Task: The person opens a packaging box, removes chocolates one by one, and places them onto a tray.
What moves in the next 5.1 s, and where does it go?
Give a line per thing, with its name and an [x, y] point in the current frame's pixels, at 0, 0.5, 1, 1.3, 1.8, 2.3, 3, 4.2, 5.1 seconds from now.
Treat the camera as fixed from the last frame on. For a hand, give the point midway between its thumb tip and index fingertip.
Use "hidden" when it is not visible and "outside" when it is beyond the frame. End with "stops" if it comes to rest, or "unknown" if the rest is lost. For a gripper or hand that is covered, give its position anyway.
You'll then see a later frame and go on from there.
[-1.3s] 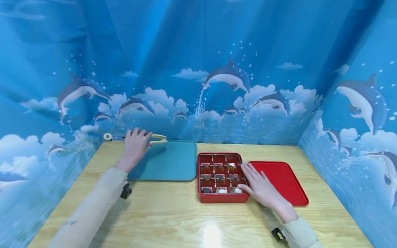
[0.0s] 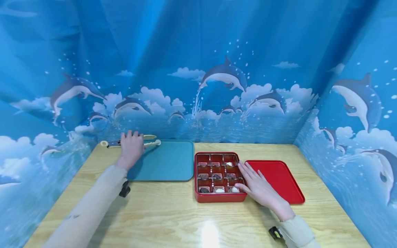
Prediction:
cream-tipped metal tongs: [131, 143] [130, 143] [131, 145] [133, 145] [134, 147] [138, 147] [133, 146] [190, 138] [219, 141]
left hand: [143, 143] [143, 145] [144, 147] [143, 142] [144, 143] [148, 141] [148, 145] [206, 141] [224, 148]

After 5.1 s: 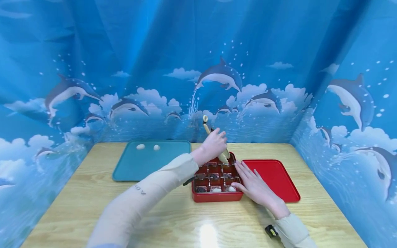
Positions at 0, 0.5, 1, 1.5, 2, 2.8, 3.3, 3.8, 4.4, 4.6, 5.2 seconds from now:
cream-tipped metal tongs: [215, 141] [226, 141] [222, 142] [216, 140] [204, 135] [164, 133] [154, 134] [155, 134] [149, 138] [154, 141] [167, 150]
white chocolate: hidden hidden hidden [228, 161] [225, 155] [191, 143] [174, 146] stops
left hand: [220, 148] [229, 151] [225, 152] [222, 146] [215, 144] [177, 137] [164, 139] [162, 138] [165, 139] [170, 142] [182, 154]

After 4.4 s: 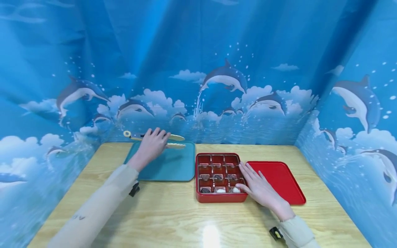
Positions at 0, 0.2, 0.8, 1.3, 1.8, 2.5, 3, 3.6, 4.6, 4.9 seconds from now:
cream-tipped metal tongs: [155, 138] [160, 141] [173, 150] [186, 151] [198, 153] [197, 155] [187, 154] [172, 151] [115, 149] [115, 147]
rectangular brown chocolate: [205, 178] [205, 178] [205, 178] [205, 178] hidden hidden [207, 171] [203, 161] [149, 154] [143, 154]
left hand: [170, 140] [175, 143] [187, 155] [196, 161] [200, 162] [200, 164] [197, 163] [186, 157] [133, 152] [129, 151]

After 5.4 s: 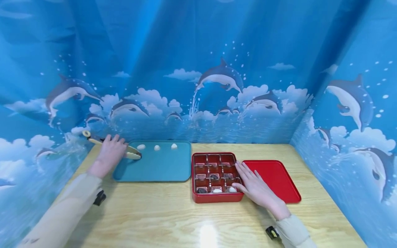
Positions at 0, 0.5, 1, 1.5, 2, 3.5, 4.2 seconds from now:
cream-tipped metal tongs: [114, 145] [112, 145] [134, 151] [159, 152] [188, 147] [212, 153] [192, 151]
left hand: [125, 153] [128, 149] [151, 151] [176, 154] [200, 155] [213, 164] [204, 160]

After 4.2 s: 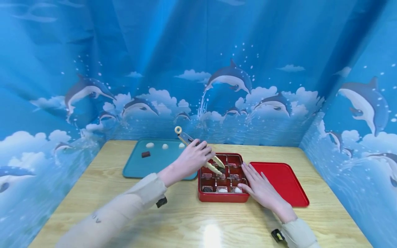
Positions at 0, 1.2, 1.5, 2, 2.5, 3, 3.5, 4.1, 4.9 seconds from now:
cream-tipped metal tongs: [200, 150] [141, 139] [139, 140] [146, 140] [143, 140] [155, 145] [180, 146] [210, 147] [232, 151]
rounded dark chocolate: [221, 170] [171, 148] [161, 152] stops
left hand: [211, 160] [157, 143] [150, 142] [153, 143] [156, 143] [170, 146] [195, 149] [222, 152] [235, 160]

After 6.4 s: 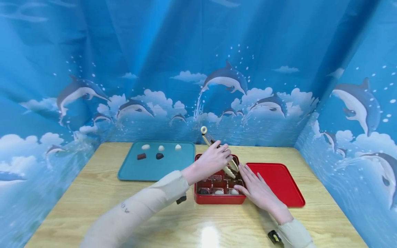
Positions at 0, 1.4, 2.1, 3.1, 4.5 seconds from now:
cream-tipped metal tongs: [219, 152] [155, 143] [158, 142] [162, 157] [202, 167]
heart-shaped brown chocolate: [235, 174] [182, 153] [177, 155] hidden [177, 157]
left hand: [227, 159] [169, 147] [166, 145] [179, 161] [200, 177]

